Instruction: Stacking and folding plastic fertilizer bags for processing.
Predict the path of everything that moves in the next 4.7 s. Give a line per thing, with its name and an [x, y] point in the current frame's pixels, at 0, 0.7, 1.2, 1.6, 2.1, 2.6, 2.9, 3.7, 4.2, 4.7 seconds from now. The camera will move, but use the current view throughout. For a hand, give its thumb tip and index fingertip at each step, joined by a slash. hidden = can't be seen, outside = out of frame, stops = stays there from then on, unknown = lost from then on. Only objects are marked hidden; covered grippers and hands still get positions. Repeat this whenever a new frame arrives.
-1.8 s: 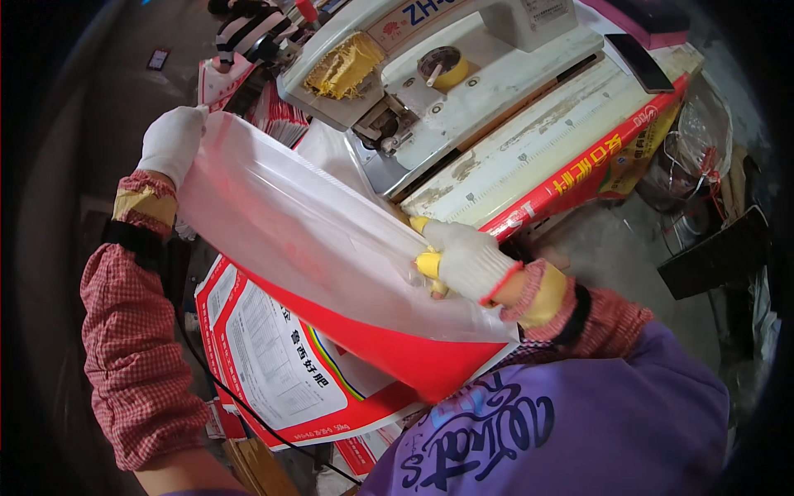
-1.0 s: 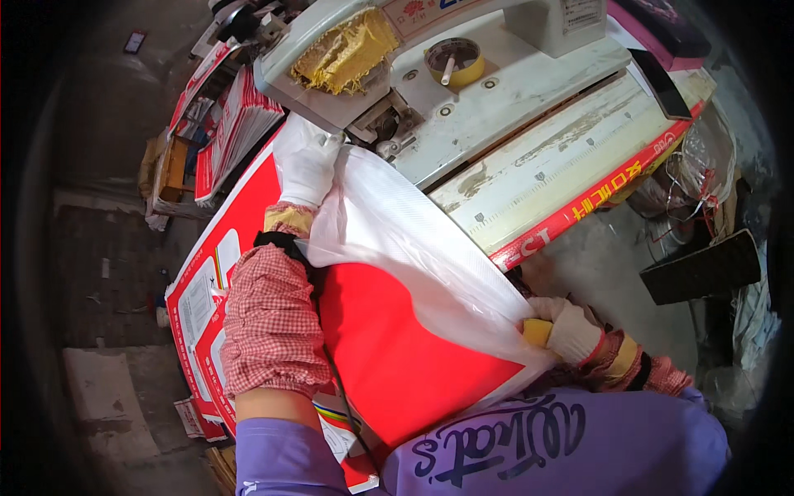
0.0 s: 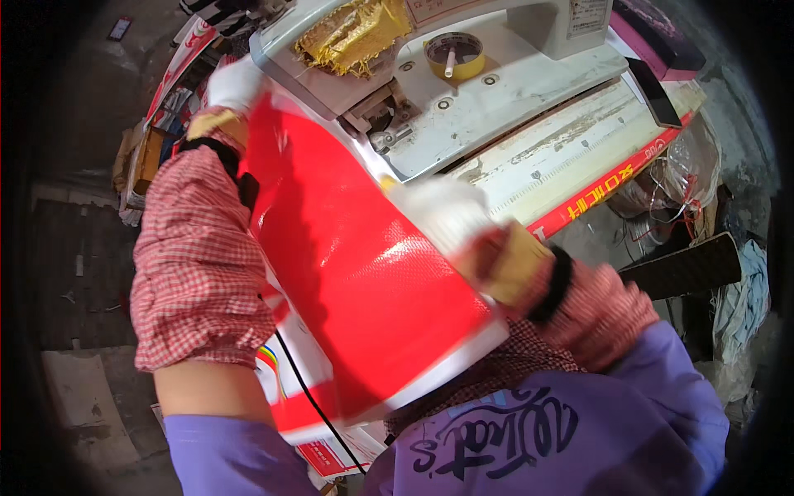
red and white LUXI fertilizer bag: [366, 267] [316, 177] [283, 259] [271, 244] [260, 234] [271, 238] [272, 222] [252, 227] [200, 164] [128, 249]
left hand: [261, 76]/[260, 68] [429, 303]/[407, 293] [459, 427]/[456, 421] [420, 427]/[412, 424] [392, 440]/[379, 410] [359, 453]/[342, 438] [479, 383]/[480, 368] [470, 377]/[461, 369] [322, 141]/[328, 144] [98, 376]/[95, 367]
right hand: [397, 229]/[400, 223] [373, 175]/[371, 168] [376, 255]/[379, 247] [401, 233]/[405, 232] [385, 209]/[396, 201] [374, 222]/[381, 219] [320, 228]/[328, 221] [379, 201]/[382, 197] [340, 205]/[336, 177] [280, 285]/[288, 275]

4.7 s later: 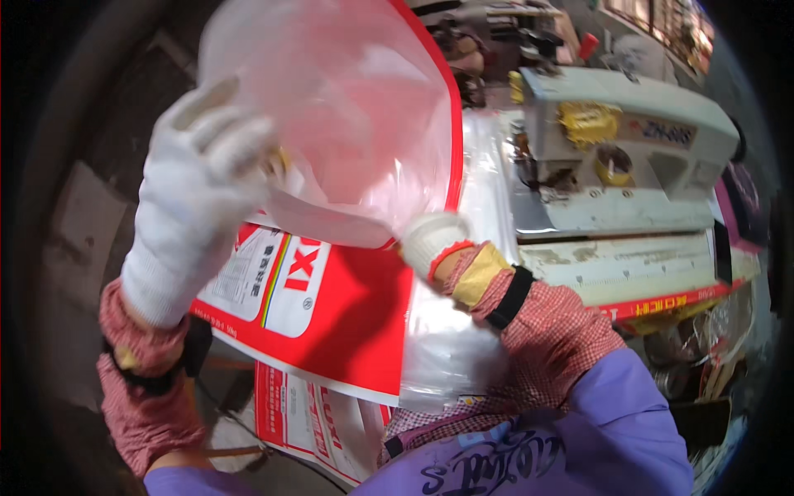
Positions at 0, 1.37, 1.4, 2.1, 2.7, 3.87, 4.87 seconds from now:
red and white LUXI fertilizer bag: [341, 124] [198, 267] [204, 267] [341, 334] [295, 408] [324, 413] [313, 436]
red and white LUXI fertilizer bag: [310, 298] [310, 298] [310, 298] [310, 298] [310, 298] [310, 298] [330, 336]
left hand: [244, 178]/[258, 166] [214, 341]/[228, 333] [216, 344]/[230, 336] [296, 421]/[315, 415] outside [381, 488]/[370, 494] [394, 320]/[395, 312]
right hand: [410, 248]/[418, 245] [146, 49]/[121, 60] [154, 28]/[111, 52] [546, 248]/[516, 263] [328, 369]/[327, 354] [379, 413]/[385, 411] [416, 323]/[422, 313]

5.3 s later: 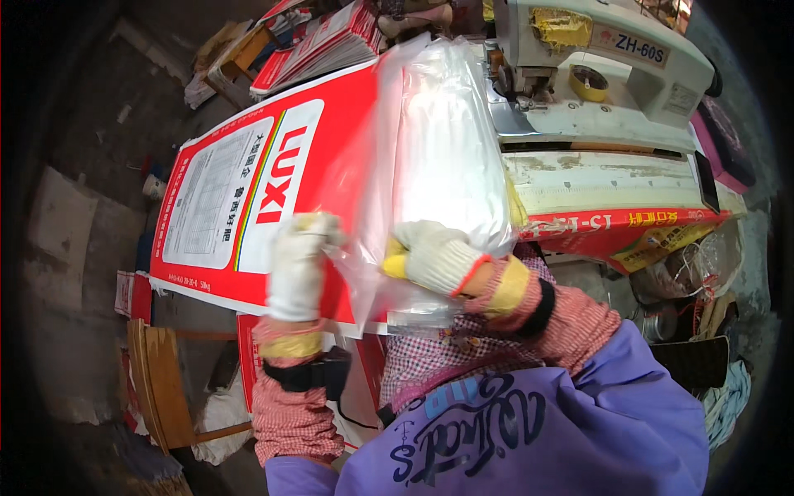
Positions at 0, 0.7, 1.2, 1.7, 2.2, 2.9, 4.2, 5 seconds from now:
red and white LUXI fertilizer bag: [285, 192] [304, 161] [345, 187] [351, 199] [347, 132] [442, 168] [579, 127] [473, 128]
left hand: [314, 221]/[327, 226] [332, 384]/[339, 382] [374, 89]/[381, 65] [370, 67]/[368, 67] outside outside [475, 83]/[478, 78] [449, 30]/[446, 29]
right hand: [392, 264]/[402, 258] [393, 127]/[387, 127] [328, 157]/[342, 117] [335, 221]/[309, 203] [368, 306]/[350, 287] [520, 212]/[517, 182] [577, 292]/[569, 267] [498, 128]/[498, 126]

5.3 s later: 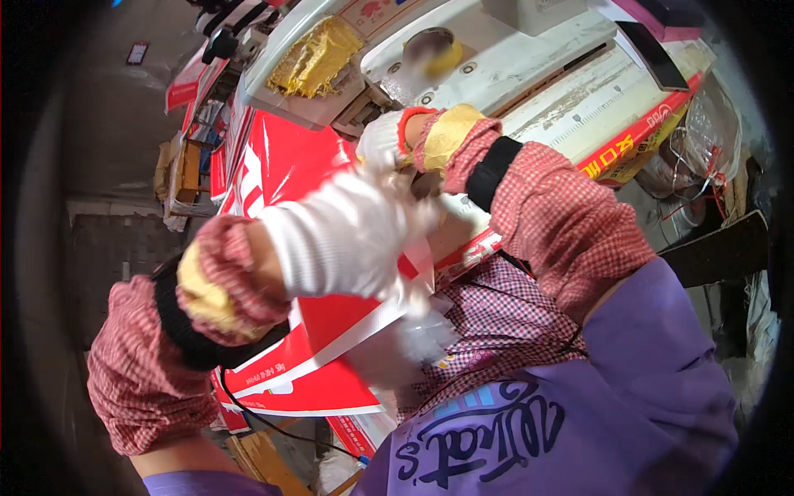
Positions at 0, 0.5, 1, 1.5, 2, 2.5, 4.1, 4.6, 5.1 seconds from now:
red and white LUXI fertilizer bag: [304, 180] [310, 211] [298, 225] [247, 173] [236, 146] [268, 216] [190, 220] [294, 312] [296, 393]
left hand: [423, 279]/[418, 219] [286, 315]/[252, 298] [439, 400]/[433, 397] [347, 307]/[337, 300] [283, 358]/[284, 348] [423, 374]/[413, 369] [154, 339]/[150, 324] [253, 404]/[260, 391] [348, 483]/[349, 474]
right hand: [389, 168]/[391, 161] [382, 176]/[385, 169] [428, 242]/[426, 239] [392, 183]/[382, 184] [391, 191]/[399, 183] [417, 185]/[425, 184] [305, 217]/[308, 205] [328, 424]/[337, 414] [324, 299]/[322, 297]

